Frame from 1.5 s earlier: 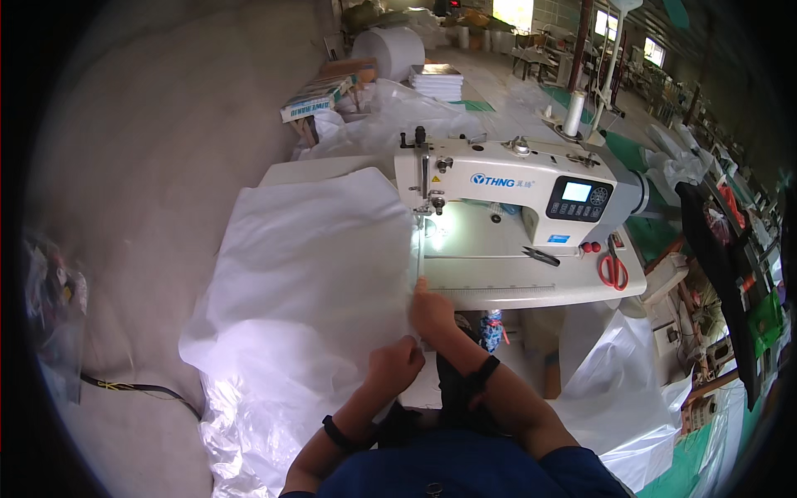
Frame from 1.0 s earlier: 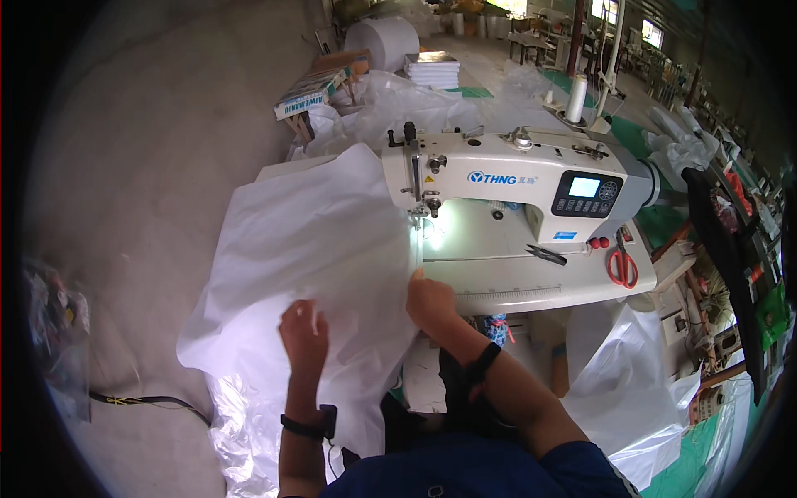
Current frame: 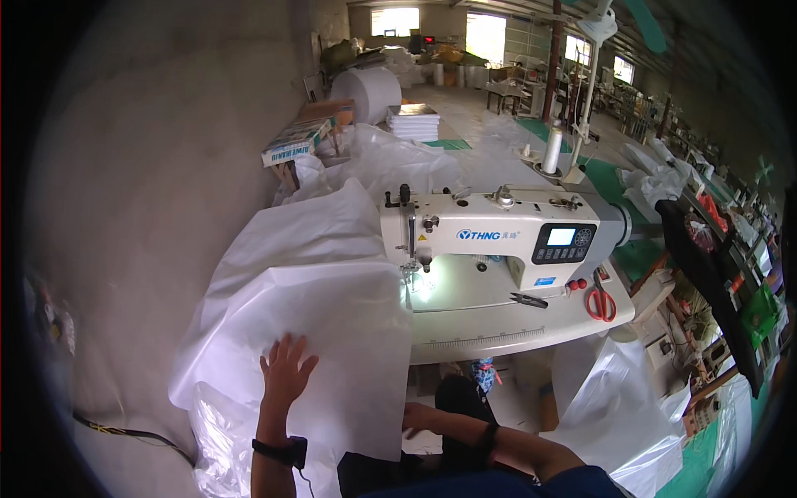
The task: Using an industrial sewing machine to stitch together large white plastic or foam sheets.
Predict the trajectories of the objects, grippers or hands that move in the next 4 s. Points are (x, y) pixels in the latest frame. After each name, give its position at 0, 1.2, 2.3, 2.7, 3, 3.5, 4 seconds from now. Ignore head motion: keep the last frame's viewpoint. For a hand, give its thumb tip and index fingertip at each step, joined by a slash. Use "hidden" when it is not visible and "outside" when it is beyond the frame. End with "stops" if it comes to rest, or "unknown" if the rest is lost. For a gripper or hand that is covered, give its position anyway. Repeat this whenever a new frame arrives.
large white plastic sheet: (305, 330) (285, 353) (277, 389) (279, 383) (279, 385) (280, 392) (290, 383)
left hand: (311, 358)/(301, 339) (333, 404)/(325, 384) (296, 421)/(297, 417) (320, 437)/(319, 435) (284, 406)/(281, 402) (263, 398)/(262, 396) (339, 449)/(337, 449)
right hand: (388, 416)/(385, 418) (341, 397)/(339, 398) (349, 420)/(347, 422) (309, 450)/(311, 452) (289, 469)/(280, 455) (340, 419)/(347, 422) (350, 442)/(340, 441)

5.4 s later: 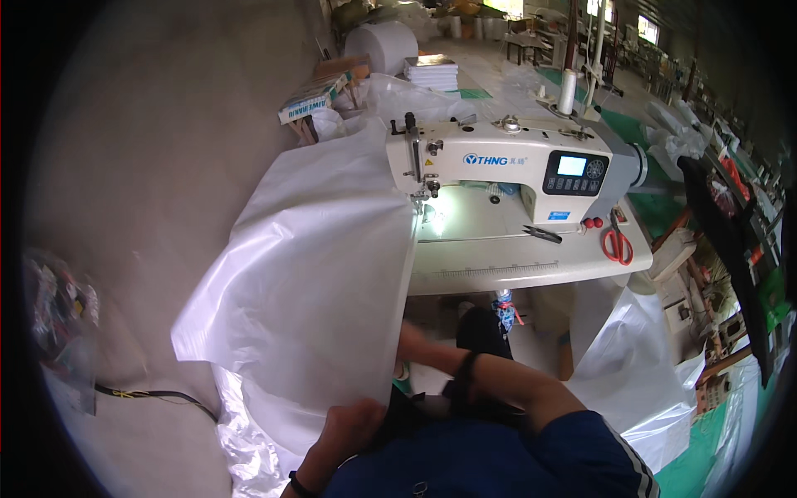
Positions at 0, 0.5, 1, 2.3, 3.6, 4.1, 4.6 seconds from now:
large white plastic sheet: (311, 293) (313, 294) (318, 287) (318, 276) (319, 278) (307, 287) (308, 295)
left hand: (381, 413)/(380, 415) (420, 417)/(412, 419) (421, 365)/(415, 369) (329, 268)/(324, 249) (317, 240)/(317, 228) (267, 272)/(267, 266) (422, 405)/(421, 399)
right hand: (380, 341)/(380, 337) (415, 251)/(416, 248) (421, 284)/(427, 259) (422, 264)/(424, 258) (425, 235)/(426, 228) (427, 235)/(426, 224) (417, 322)/(415, 325)

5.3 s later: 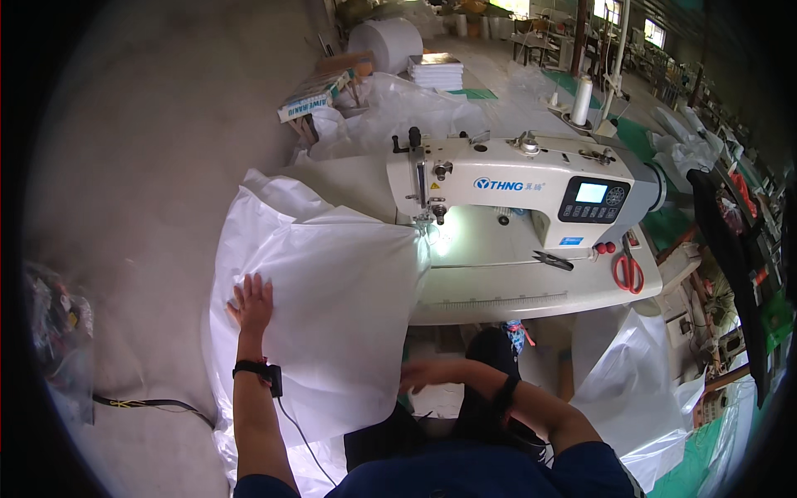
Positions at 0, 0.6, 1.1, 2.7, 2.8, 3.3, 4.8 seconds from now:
large white plastic sheet: (318, 311) (305, 276) (305, 293) (306, 324) (307, 326) (315, 334) (315, 325)
left hand: (269, 287)/(256, 276) (273, 255)/(263, 242) (304, 308)/(303, 292) (360, 311)/(344, 291) (353, 305)/(336, 280) (388, 386)/(384, 385) (414, 374)/(412, 371)
right hand: (396, 373)/(391, 375) (326, 341)/(318, 327) (338, 356)/(326, 339) (368, 418)/(360, 406) (373, 426)/(360, 421) (409, 367)/(402, 365) (405, 401)/(408, 390)

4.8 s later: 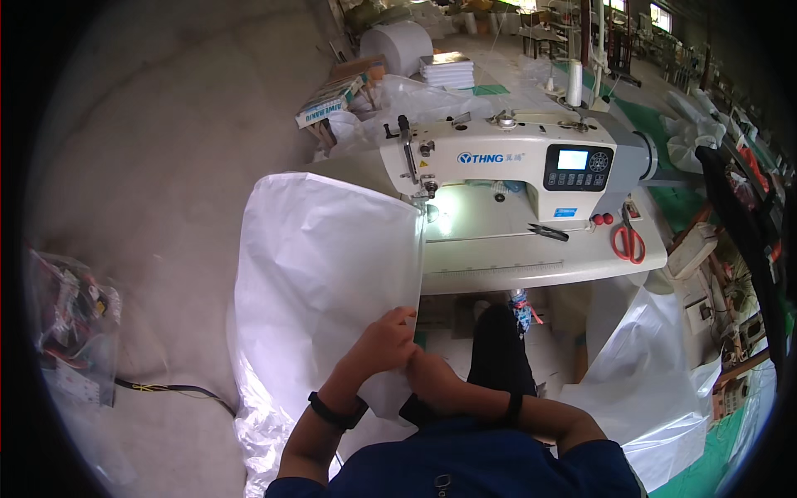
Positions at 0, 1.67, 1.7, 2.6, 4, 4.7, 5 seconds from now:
left hand: (411, 337)/(410, 334) (425, 352)/(420, 359) (426, 352)/(420, 360) (430, 335)/(428, 334) (334, 259)/(329, 246) (355, 297)/(343, 272) (356, 303)/(351, 278)
right hand: (407, 369)/(410, 359) (425, 230)/(429, 226) (426, 232)/(429, 227) (431, 289)/(438, 264) (411, 298)/(406, 300) (398, 358)/(386, 354) (408, 336)/(402, 330)

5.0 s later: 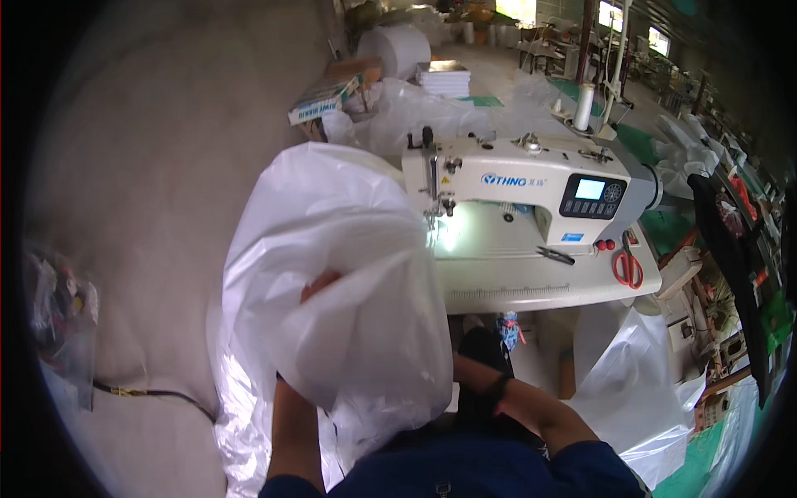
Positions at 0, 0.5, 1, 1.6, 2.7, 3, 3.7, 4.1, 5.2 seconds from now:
large white plastic sheet: (330, 293) (311, 275) (304, 279) (308, 309) (302, 360) (298, 345) (305, 340) (305, 340) (312, 314)
left hand: (360, 320)/(355, 294) (351, 308)/(346, 275) (312, 283)/(313, 273) (292, 282)/(293, 283) (348, 397)/(343, 392) (361, 405)/(358, 400) (386, 419)/(381, 418) (389, 426)/(384, 423) (413, 426)/(408, 426)
right hand: (411, 355)/(402, 347) (347, 307)/(352, 296) (355, 398)/(341, 388) (389, 405)/(377, 408) (387, 392)/(394, 394) (352, 422)/(356, 429) (381, 421)/(384, 427) (386, 462)/(389, 460) (429, 289)/(437, 269)

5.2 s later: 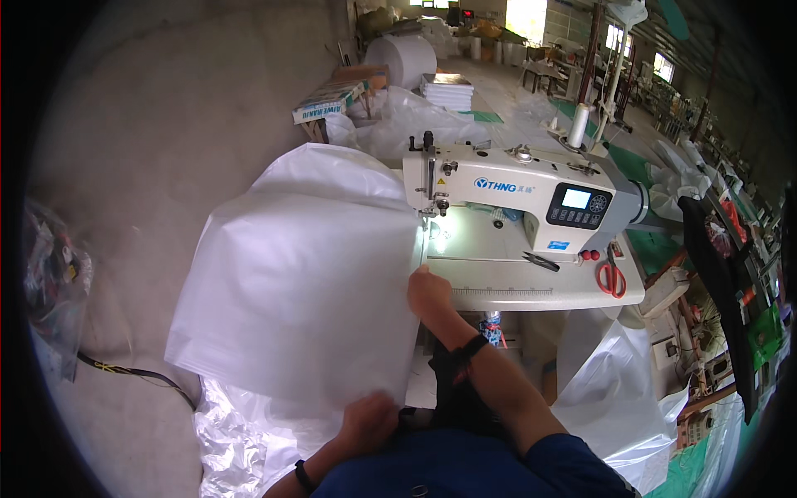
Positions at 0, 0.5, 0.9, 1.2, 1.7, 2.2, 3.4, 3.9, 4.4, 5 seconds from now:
large white plastic sheet: (305, 299) (311, 283) (315, 277) (315, 271) (319, 262) (321, 259) (303, 268) (303, 271) (313, 281) (318, 247)
left hand: (395, 413)/(391, 413) (415, 365)/(409, 369) (420, 348)/(419, 343) (338, 307)/(332, 276) (326, 264)/(318, 241) (333, 242)/(324, 222) (215, 209)/(221, 197) (436, 413)/(439, 408) (322, 278)/(306, 260) unknown
right hand: (418, 285)/(427, 267) (420, 302)/(432, 276) (420, 308)/(433, 281) (420, 308)/(432, 283) (419, 284)/(427, 266) (422, 252)/(427, 245) (423, 247)/(427, 247) (425, 331)/(424, 335) (395, 353)/(394, 363) (328, 344)/(323, 340)

